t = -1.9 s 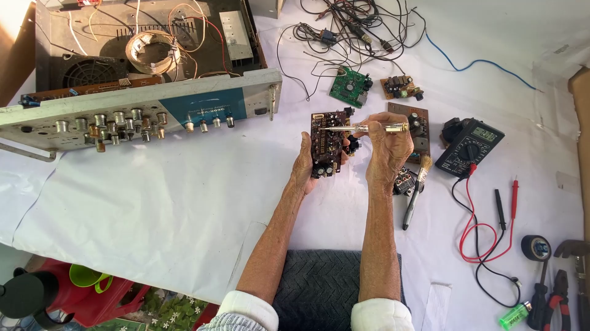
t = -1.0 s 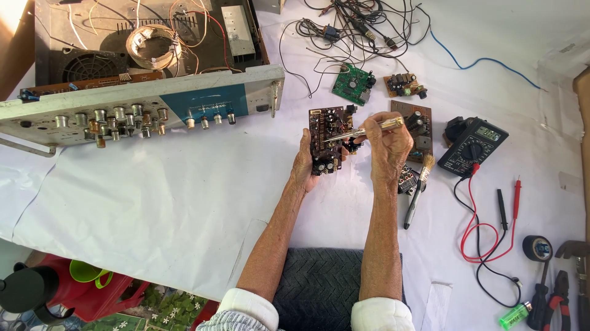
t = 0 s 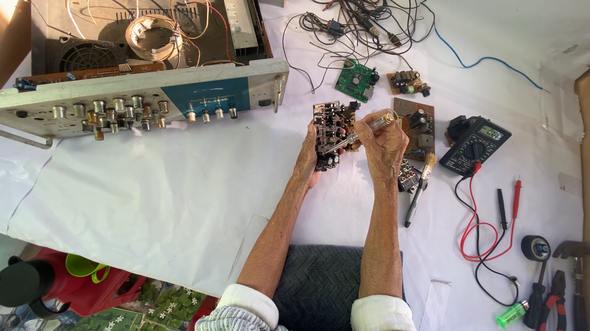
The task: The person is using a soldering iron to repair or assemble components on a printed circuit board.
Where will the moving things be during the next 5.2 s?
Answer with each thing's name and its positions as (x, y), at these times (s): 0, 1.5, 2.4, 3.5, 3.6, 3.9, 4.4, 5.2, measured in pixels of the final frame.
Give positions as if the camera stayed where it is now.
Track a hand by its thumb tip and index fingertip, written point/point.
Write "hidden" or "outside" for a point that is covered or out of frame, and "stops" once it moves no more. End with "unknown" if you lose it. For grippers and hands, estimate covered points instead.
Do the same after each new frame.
dark brown circuit board with capacitors: (327, 136) (313, 129) (315, 130) (312, 131) stops
clear-handled tester screwdriver: (359, 135) (349, 133) stops
left hand: (310, 125)/(330, 114) (289, 120)/(326, 113) (291, 118)/(329, 112) (288, 122)/(326, 116) (288, 122)/(326, 116) (287, 121)/(325, 115) (290, 120)/(324, 112) (282, 118)/(323, 112)

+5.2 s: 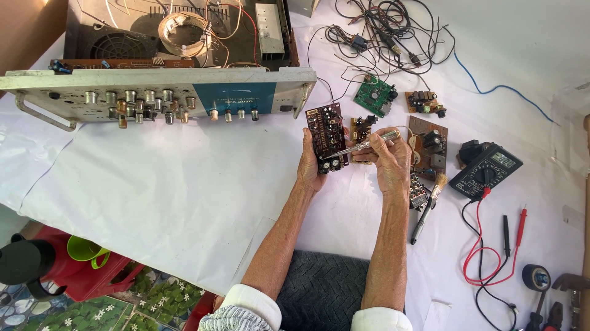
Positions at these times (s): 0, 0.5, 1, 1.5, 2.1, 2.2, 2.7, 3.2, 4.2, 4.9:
dark brown circuit board with capacitors: (326, 138) (322, 136) (331, 139) (342, 147) (353, 161) stops
clear-handled tester screwdriver: (362, 145) (360, 143) (373, 147) (381, 152) (379, 157) (380, 156) (378, 154) (376, 153) (372, 149) (365, 154)
left hand: (302, 123)/(343, 121) (299, 124)/(335, 121) (307, 127)/(344, 124) (326, 123)/(360, 135) (349, 141)/(368, 149) (348, 139)/(367, 150) (343, 136)/(366, 156) (344, 136)/(369, 157) (342, 133)/(367, 152) (347, 138)/(363, 145)
right hand: (373, 134)/(374, 136) (369, 132)/(372, 135) (384, 134)/(388, 136) (389, 138)/(391, 139) (379, 145)/(379, 137) (380, 144)/(381, 135) (380, 141)/(382, 134) (378, 140)/(381, 131) (371, 137)/(386, 118) (358, 149)/(370, 125)

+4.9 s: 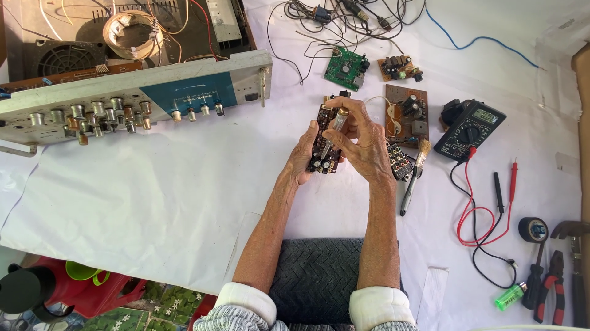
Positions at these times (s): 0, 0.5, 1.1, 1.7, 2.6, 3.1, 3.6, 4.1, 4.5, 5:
dark brown circuit board with capacitors: (326, 141) (330, 143) (325, 139) (324, 134) (314, 127) (308, 121) (303, 120) (301, 120) (293, 122) (308, 124)
clear-handled tester screwdriver: (333, 134) (333, 131) (338, 129) (354, 121) (364, 118) (349, 167) (340, 166) (337, 166) (337, 159) (376, 103)
left hand: (316, 120)/(337, 125) (322, 121)/(337, 126) (317, 115)/(342, 122) (303, 112)/(341, 124) (295, 116)/(323, 109) (287, 110)/(302, 104) (288, 113)/(300, 102) (279, 115)/(304, 101) (278, 114)/(307, 102) (284, 114)/(321, 106)
right hand: (325, 130)/(334, 103) (325, 127)/(336, 98) (332, 117)/(345, 91) (355, 105)/(380, 79) (365, 102)/(393, 74) (332, 172)/(340, 161) (334, 175)/(342, 161) (335, 176)/(341, 163) (348, 168)/(348, 160) (369, 101)/(390, 89)

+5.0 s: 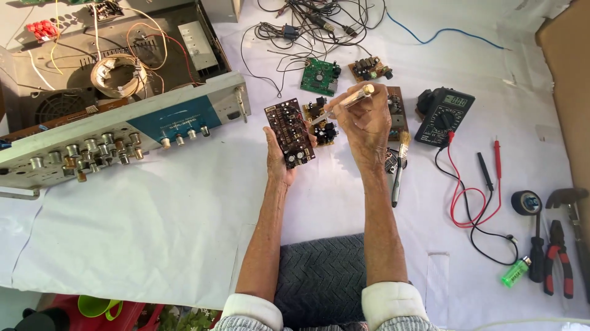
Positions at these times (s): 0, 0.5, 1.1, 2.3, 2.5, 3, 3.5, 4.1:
dark brown circuit board with capacitors: (290, 133) (296, 135) (299, 138) (301, 138) (301, 138) (303, 138) (304, 138) (307, 138)
clear-handled tester screwdriver: (343, 105) (344, 103) (336, 117) (333, 112) (326, 114) (324, 114) (334, 111) (336, 108)
left hand: (266, 128)/(300, 115) (273, 128)/(308, 121) (275, 128)/(310, 123) (277, 126)/(315, 123) (277, 127)/(316, 123) (280, 124)/(318, 124) (282, 126)/(316, 123) (288, 127)/(315, 120)
right hand: (336, 104)/(353, 90) (340, 101)/(357, 91) (333, 111)/(346, 101) (328, 105)/(341, 96) (319, 108)/(330, 99) (317, 110)/(326, 101) (327, 107)/(340, 100) (330, 105)/(344, 101)

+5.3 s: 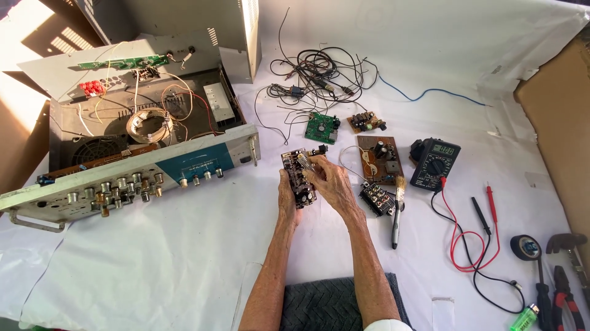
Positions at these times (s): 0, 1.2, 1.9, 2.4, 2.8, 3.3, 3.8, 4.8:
clear-handled tester screwdriver: (306, 164) (329, 159) (325, 159) (325, 160) (328, 160) (323, 160) stops
right hand: (304, 175)/(306, 164) (326, 158)/(326, 151) (321, 161)/(321, 153) (320, 161)/(321, 152) (326, 158)/(326, 150) (319, 161)/(320, 154) (320, 161)/(321, 152) (316, 163)/(317, 155)

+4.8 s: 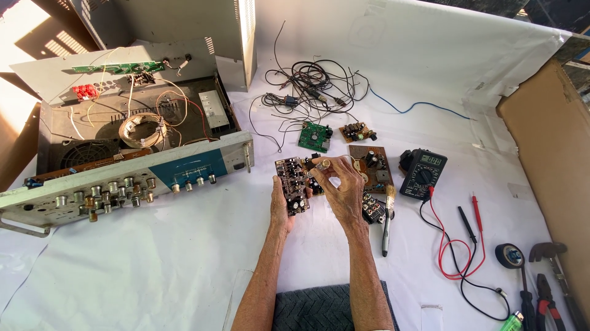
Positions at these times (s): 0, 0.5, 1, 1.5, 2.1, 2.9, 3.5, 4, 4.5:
right hand: (311, 169)/(312, 161) (310, 170)/(310, 162) (306, 169)/(307, 161) (303, 171)/(304, 164) stops

